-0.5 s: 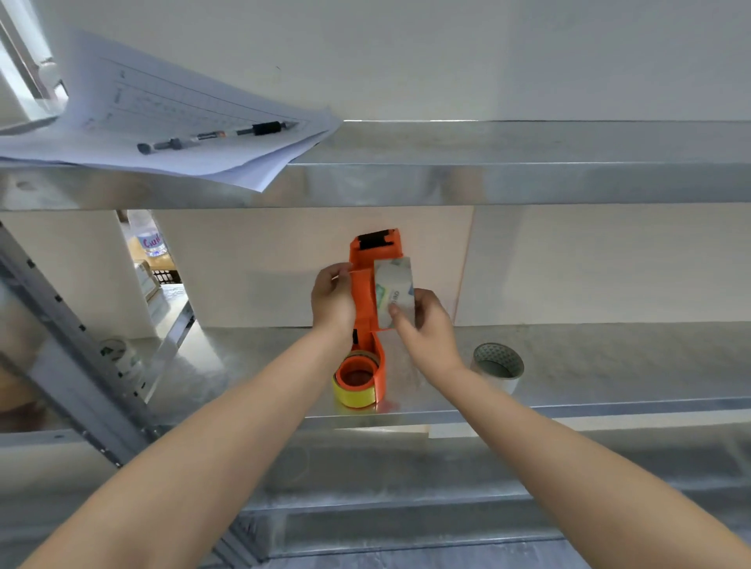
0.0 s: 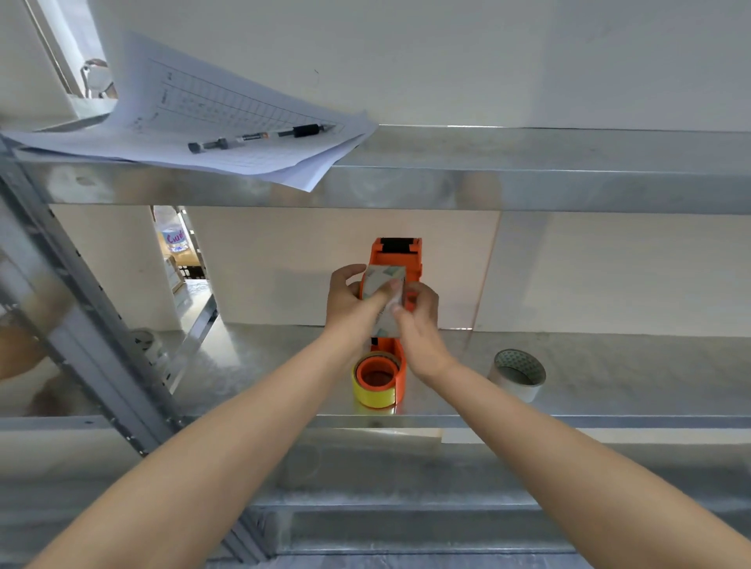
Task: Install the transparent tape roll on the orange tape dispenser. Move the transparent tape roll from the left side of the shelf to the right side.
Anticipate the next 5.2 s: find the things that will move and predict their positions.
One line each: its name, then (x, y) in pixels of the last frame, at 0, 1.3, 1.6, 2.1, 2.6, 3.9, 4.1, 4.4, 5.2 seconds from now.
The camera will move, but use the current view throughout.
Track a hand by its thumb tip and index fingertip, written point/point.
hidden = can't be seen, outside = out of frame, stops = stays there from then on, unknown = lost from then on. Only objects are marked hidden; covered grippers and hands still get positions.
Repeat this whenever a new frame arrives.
orange tape dispenser: (393, 284) (385, 322) (383, 307) (384, 305) (398, 304) (311, 349) (309, 358) stops
transparent tape roll with printed label: (384, 296) (375, 309) (373, 305) (381, 315) (392, 318) (289, 361) (289, 371) stops
left hand: (396, 278)/(366, 264) (399, 328)/(359, 275) (398, 334)/(356, 276) (400, 352)/(373, 282) (396, 352)/(394, 293) (278, 366)/(274, 369) (277, 373)/(259, 370) (279, 374)/(260, 371) (418, 335)/(395, 304)
right hand: (389, 298)/(395, 285) (390, 255)/(386, 259) (396, 241)/(395, 246) (401, 242)/(403, 244) (398, 280)/(400, 290) (304, 340)/(315, 347) (302, 350)/(304, 348) (309, 356)/(314, 350) (430, 335)/(445, 317)

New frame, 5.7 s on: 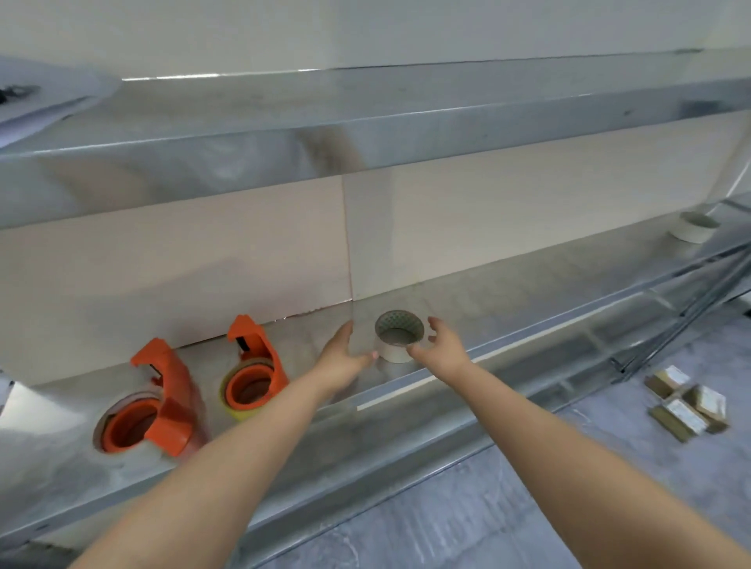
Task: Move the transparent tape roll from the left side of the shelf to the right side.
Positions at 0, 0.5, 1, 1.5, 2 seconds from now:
transparent tape roll with green-patterned core: (399, 336) (430, 322) (588, 288) (669, 257) (698, 238)
left hand: (378, 351)/(349, 320) (428, 329)/(416, 310) (582, 302)/(573, 277) (661, 270)/(644, 249) (689, 249)/(675, 235)
right hand: (405, 347)/(428, 317) (434, 334)/(438, 313) (589, 305)/(593, 285) (663, 271)/(673, 256) (692, 251)/(703, 235)

